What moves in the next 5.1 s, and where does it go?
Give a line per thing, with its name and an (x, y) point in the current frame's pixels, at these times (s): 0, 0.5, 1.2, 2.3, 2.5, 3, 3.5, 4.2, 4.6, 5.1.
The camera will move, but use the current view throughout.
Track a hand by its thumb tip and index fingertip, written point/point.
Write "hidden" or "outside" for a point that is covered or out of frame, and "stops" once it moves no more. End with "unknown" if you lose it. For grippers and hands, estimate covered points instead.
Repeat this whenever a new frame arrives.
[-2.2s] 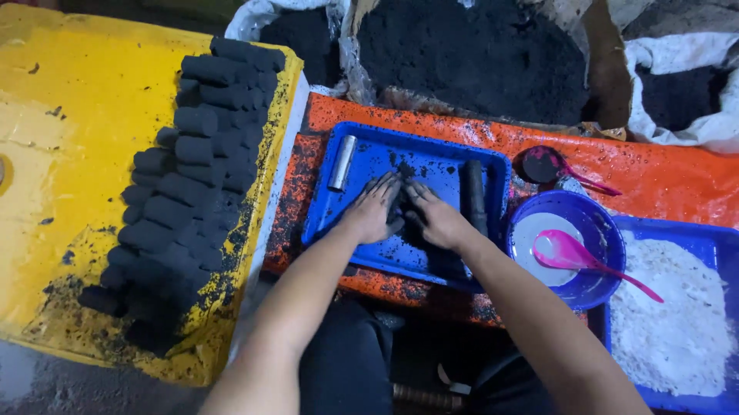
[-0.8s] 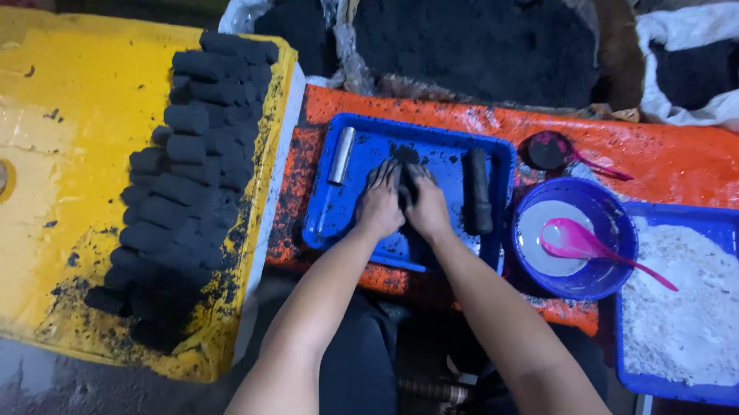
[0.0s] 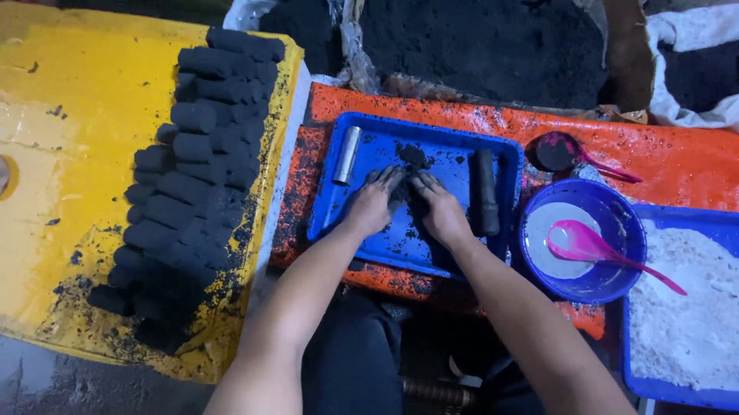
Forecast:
left hand: (392, 209)/(401, 176) (415, 209)/(394, 158) (401, 198)/(396, 165) (403, 224)/(392, 168) (410, 225)/(398, 164) (400, 200)/(404, 180) (400, 198)/(408, 178) (393, 185)/(403, 175) (422, 234)/(394, 172) (419, 166)/(404, 143)
right hand: (427, 215)/(409, 178) (424, 182)/(415, 159) (412, 194)/(401, 177) (422, 207)/(421, 165) (409, 183)/(421, 160) (424, 207)/(409, 176) (421, 213)/(407, 178) (432, 202)/(418, 183) (419, 189)/(424, 180) (437, 156)/(441, 154)

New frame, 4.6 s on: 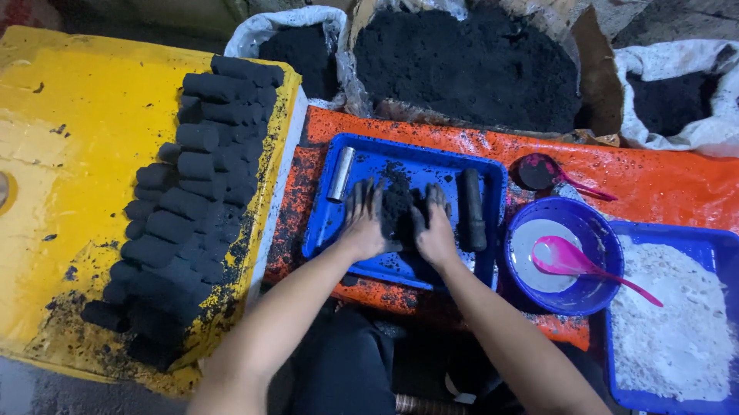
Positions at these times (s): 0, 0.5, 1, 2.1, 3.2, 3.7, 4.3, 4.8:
left hand: (412, 247)/(384, 189) (409, 183)/(394, 162) (372, 267)/(379, 195) (404, 247)/(382, 188) (401, 204)/(392, 172) (399, 206)/(397, 190) (393, 239)/(398, 196) (390, 230)/(394, 192)
right hand: (408, 206)/(413, 197) (425, 174)/(428, 173) (419, 260)/(411, 204) (404, 212)/(407, 189) (426, 201)/(432, 190) (406, 198)/(404, 187) (400, 228)/(402, 201) (412, 220)/(404, 203)

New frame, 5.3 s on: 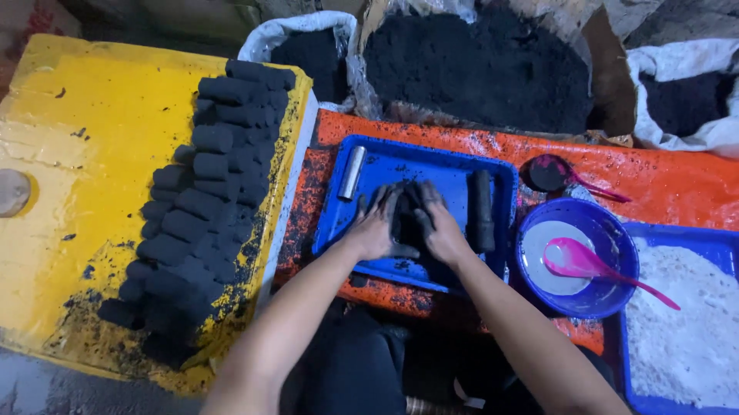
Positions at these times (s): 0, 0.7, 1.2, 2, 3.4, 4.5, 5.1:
silver metal tube mold: (352, 172) (352, 172) (352, 172) (356, 166) (444, 224) (470, 216) (476, 216)
small heap of damp black charcoal mix: (406, 216) (400, 211) (413, 211) (424, 212) (424, 212) (414, 209) (410, 212)
left hand: (413, 251)/(397, 188) (401, 260)/(389, 190) (413, 245)/(395, 183) (347, 193)/(357, 184) (410, 242)/(416, 231) (410, 227)/(411, 209) (390, 211)/(397, 205)
right hand: (411, 205)/(410, 197) (402, 255)/(406, 201) (436, 239)/(435, 219) (453, 238)/(451, 236) (480, 215)/(483, 219) (455, 218)/(467, 197) (463, 216)/(475, 196)

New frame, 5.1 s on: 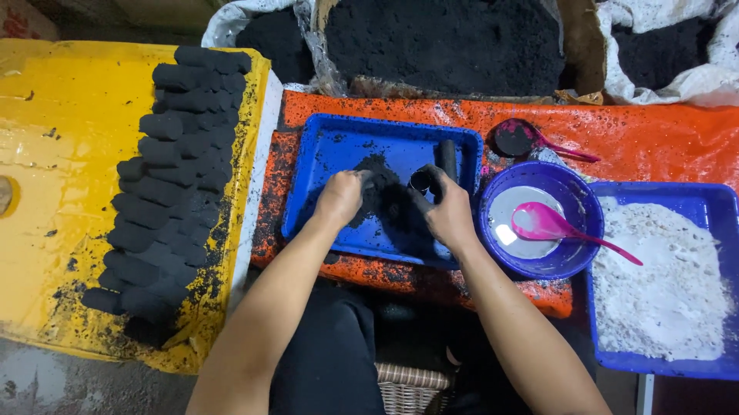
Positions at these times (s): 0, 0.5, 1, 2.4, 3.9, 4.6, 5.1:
small heap of damp black charcoal mix: (375, 189) (376, 190) (378, 191) (385, 210) (385, 210) (381, 184) (379, 191)
left hand: (355, 189)/(362, 183) (353, 191)/(364, 185) (356, 192)/(371, 181) (402, 169)/(407, 161) (417, 177)/(411, 178) (361, 200)/(369, 189) (363, 180)/(369, 178)

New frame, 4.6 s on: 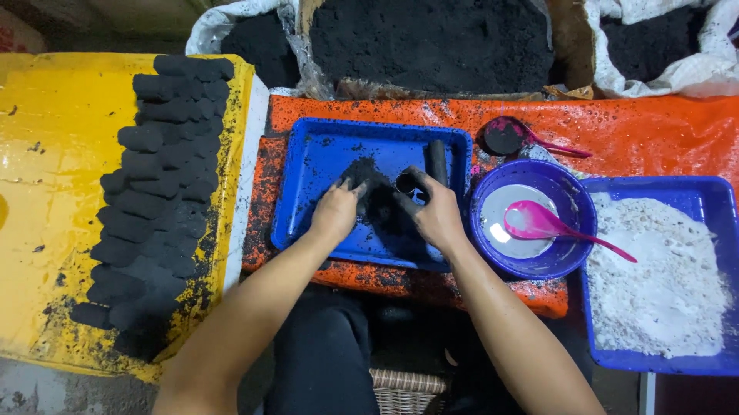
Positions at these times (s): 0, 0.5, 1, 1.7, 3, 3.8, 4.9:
small heap of damp black charcoal mix: (368, 188) (367, 195) (371, 214) (371, 214) (369, 184) (370, 215) (370, 215)
left hand: (349, 205)/(358, 193) (351, 185)/(357, 182) (385, 183)/(388, 182) (388, 176)/(391, 174) (361, 207)/(365, 196) (378, 178)/(383, 180) (400, 181)/(417, 169)

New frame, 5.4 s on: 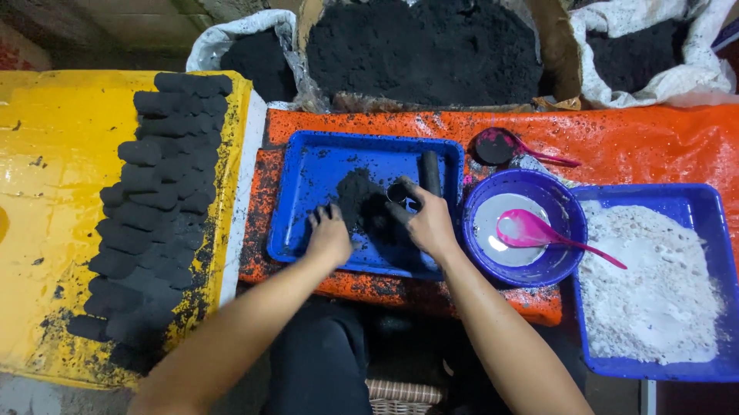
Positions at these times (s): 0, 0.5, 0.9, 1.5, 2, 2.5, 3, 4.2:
small heap of damp black charcoal mix: (358, 197) (357, 198) (356, 226) (356, 226) (356, 197) (357, 195) (354, 204) (355, 224)
left hand: (347, 249)/(334, 211) (345, 226)/(345, 221) (370, 189)/(374, 181) (391, 184)/(400, 176) (357, 241)/(358, 198) (344, 215)/(349, 201) (356, 204)/(359, 194) (392, 183)/(403, 171)

